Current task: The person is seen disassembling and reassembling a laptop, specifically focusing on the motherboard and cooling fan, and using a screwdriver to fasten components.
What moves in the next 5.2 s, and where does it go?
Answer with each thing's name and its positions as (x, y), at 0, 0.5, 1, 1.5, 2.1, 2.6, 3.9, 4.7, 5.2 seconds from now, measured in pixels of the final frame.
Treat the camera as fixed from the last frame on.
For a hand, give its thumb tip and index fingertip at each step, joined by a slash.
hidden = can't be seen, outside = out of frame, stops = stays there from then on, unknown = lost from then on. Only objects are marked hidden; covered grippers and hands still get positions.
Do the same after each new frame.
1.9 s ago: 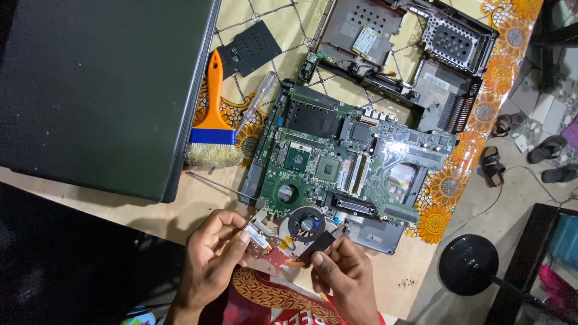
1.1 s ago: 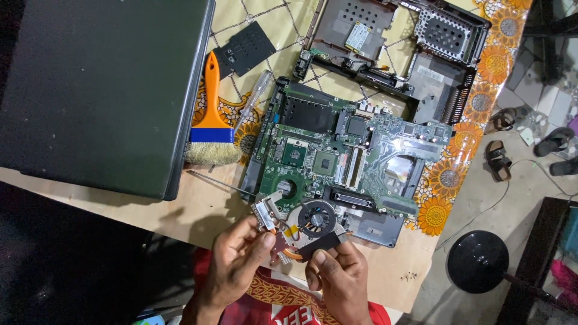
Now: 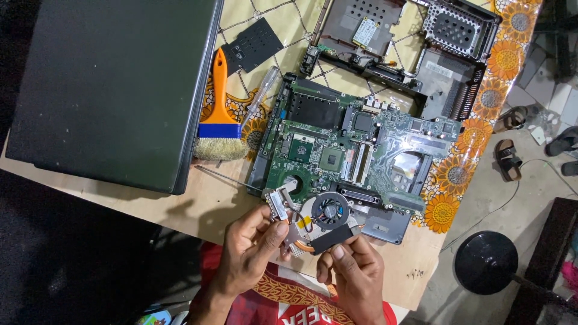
cooling fan with heatsink: (313, 221) (306, 246) (307, 254) (322, 196) (303, 163) (302, 138) (272, 180) (288, 166) (327, 147)
orange-handled paintbrush: (219, 116) (219, 116) (219, 116) (219, 116) (219, 116) (222, 78) (232, 128) stops
left hand: (283, 229)/(290, 227) (280, 237)/(297, 234) (291, 223)/(310, 210) (291, 211)/(292, 214) (282, 138)/(299, 137) (286, 107)/(298, 102) (254, 153)/(268, 146) (274, 137)/(286, 132) (324, 113)/(330, 111)
right hand: (335, 247)/(332, 247) (363, 248)/(351, 223) (324, 258)/(318, 242) (323, 222)/(335, 207) (379, 210)/(373, 199) (447, 197)/(448, 191) (444, 204)/(433, 191) stops

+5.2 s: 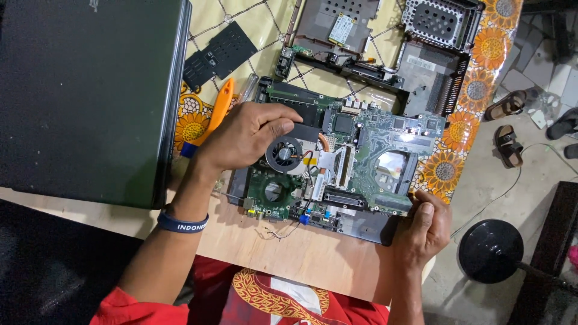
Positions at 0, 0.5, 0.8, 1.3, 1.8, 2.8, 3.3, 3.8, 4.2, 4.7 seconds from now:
cooling fan with heatsink: (302, 157) (312, 155) (292, 153) (227, 195) (199, 256) (180, 283) (194, 269) (176, 260) (195, 144) (237, 104)
small wireless card: (341, 30) (341, 30) (341, 30) (341, 30) (341, 30) (341, 30) (341, 30) (343, 26) (441, 45) (434, 207)
left hand: (294, 123)/(304, 119) (295, 123)/(304, 120) (268, 123)/(282, 118) (208, 167)/(232, 157) (186, 221)/(209, 206) (188, 230)/(214, 216) (200, 218)/(216, 212) (168, 223)/(199, 211) (165, 125)/(186, 116) (207, 71)/(219, 68)
right hand: (429, 206)/(418, 194) (431, 206)/(419, 194) (430, 206)/(419, 195) (428, 207)/(419, 194) (430, 211)/(420, 198) (297, 237)/(301, 219) (382, 65)/(383, 62) (346, 38)/(345, 11) (445, 70)/(458, 37) (433, 214)/(434, 205)

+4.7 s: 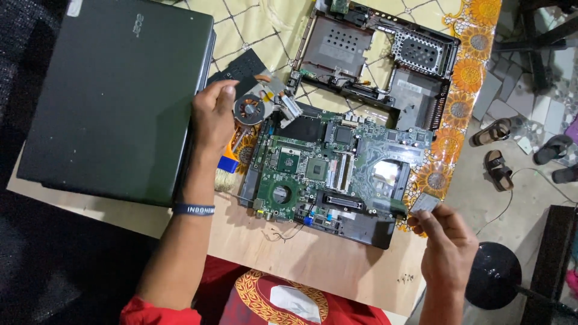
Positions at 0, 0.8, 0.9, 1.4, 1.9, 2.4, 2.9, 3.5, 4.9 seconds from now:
small wireless card: (424, 205) (378, 169) (374, 167) (370, 164) (369, 155) (352, 137) (352, 138) (351, 137) (356, 144)
left hand: (230, 83)/(238, 83) (244, 79)/(252, 85) (243, 81)/(250, 86) (246, 89)/(243, 83) (296, 110)/(300, 110) (331, 134)/(334, 127) (335, 148)/(339, 138) (331, 145)/(334, 147) (326, 150)/(333, 151)
right hand: (423, 213)/(424, 205) (377, 175)/(384, 164) (377, 173)/(385, 164) (373, 170)/(380, 160) (375, 161)/(380, 147) (357, 139)/(359, 136) (361, 140)/(359, 139) (359, 140)/(357, 140) (365, 151)/(360, 153)

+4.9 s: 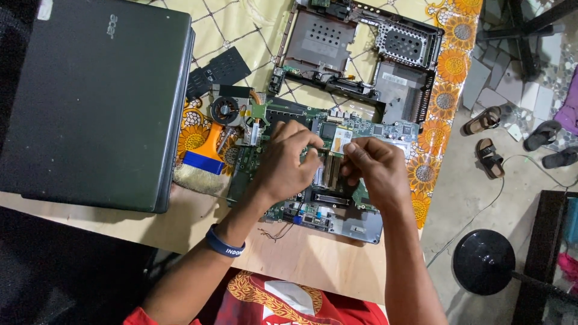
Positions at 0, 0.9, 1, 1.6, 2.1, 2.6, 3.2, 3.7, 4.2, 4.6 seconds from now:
small wireless card: (341, 141) (334, 132) (334, 132) (334, 131) (334, 134) (334, 131) (334, 131) (334, 132) (335, 131) (334, 138)
left hand: (311, 149)/(319, 149) (324, 144)/(321, 138) (323, 144)/(320, 138) (318, 143)/(320, 140) (318, 143)/(319, 140) (320, 146)/(321, 110) (325, 144)/(322, 112) (329, 144)/(325, 113) (322, 143)/(325, 110) (322, 142)/(332, 106)
right hand: (351, 147)/(346, 150) (340, 137)/(339, 130) (338, 138)/(338, 131) (337, 147)/(343, 133) (347, 135)/(341, 130) (344, 144)/(349, 115) (338, 144)/(341, 118) (342, 144)/(343, 124) (345, 138)/(342, 118) (351, 135)/(349, 118)

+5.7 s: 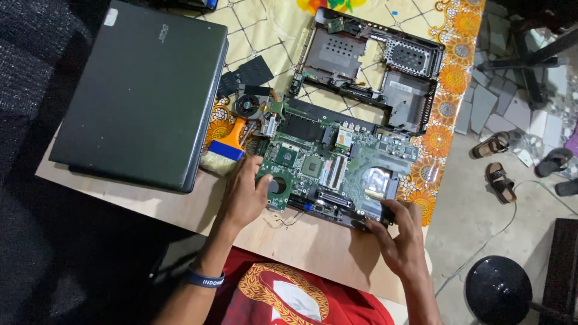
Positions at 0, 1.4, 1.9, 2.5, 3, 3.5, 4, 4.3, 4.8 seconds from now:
black screwdriver with blue cap: hidden (316, 223) (446, 257) (470, 274) (470, 285) (416, 231) (404, 221) (398, 228) (412, 228)
left hand: (270, 177)/(263, 161) (258, 174)/(262, 163) (269, 184)/(266, 171) (261, 196)/(255, 177) (263, 196)/(255, 176) (264, 196)/(256, 176) (259, 197)/(254, 180) (250, 206)/(244, 188) (252, 208)/(251, 189)
right hand: (371, 224)/(383, 202) (330, 240)/(325, 232) (515, 282)/(502, 268) (544, 260)/(529, 256) (524, 252)/(507, 250) (398, 224)/(400, 215) (386, 216)/(392, 214) (379, 228)/(390, 209) (392, 220)/(392, 211)

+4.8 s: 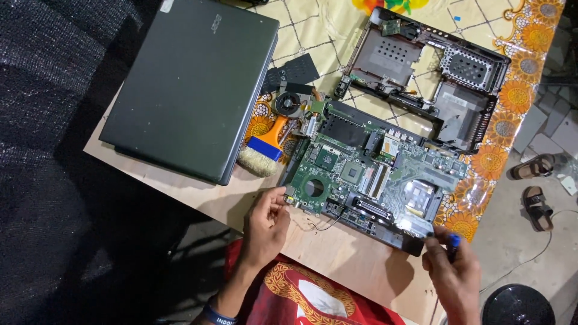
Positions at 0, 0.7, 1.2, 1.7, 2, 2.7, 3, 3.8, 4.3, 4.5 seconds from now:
green laptop motherboard: (368, 172) (373, 168) (391, 186) (371, 175) stops
black screwdriver with blue cap: (451, 252) (455, 252) (469, 277) (442, 251) (482, 215) (503, 149) (509, 151) (508, 153) (440, 143) (417, 162)
left hand: (286, 210)/(286, 190) (290, 197)/(289, 191) (306, 210)/(304, 205) (293, 204)/(292, 197) (293, 203)/(290, 195) (290, 204)/(287, 194) (289, 197)/(284, 187) (375, 153)/(388, 147) (379, 157)/(383, 153) (375, 153)/(382, 151)
right hand: (430, 240)/(430, 231) (438, 233)/(443, 226) (453, 257)/(455, 250) (423, 236)/(429, 231) (464, 211)/(457, 210) (462, 114)/(464, 118) (463, 110)/(466, 112) (459, 117)/(462, 115) (416, 158)/(415, 157) (403, 169)/(394, 165)

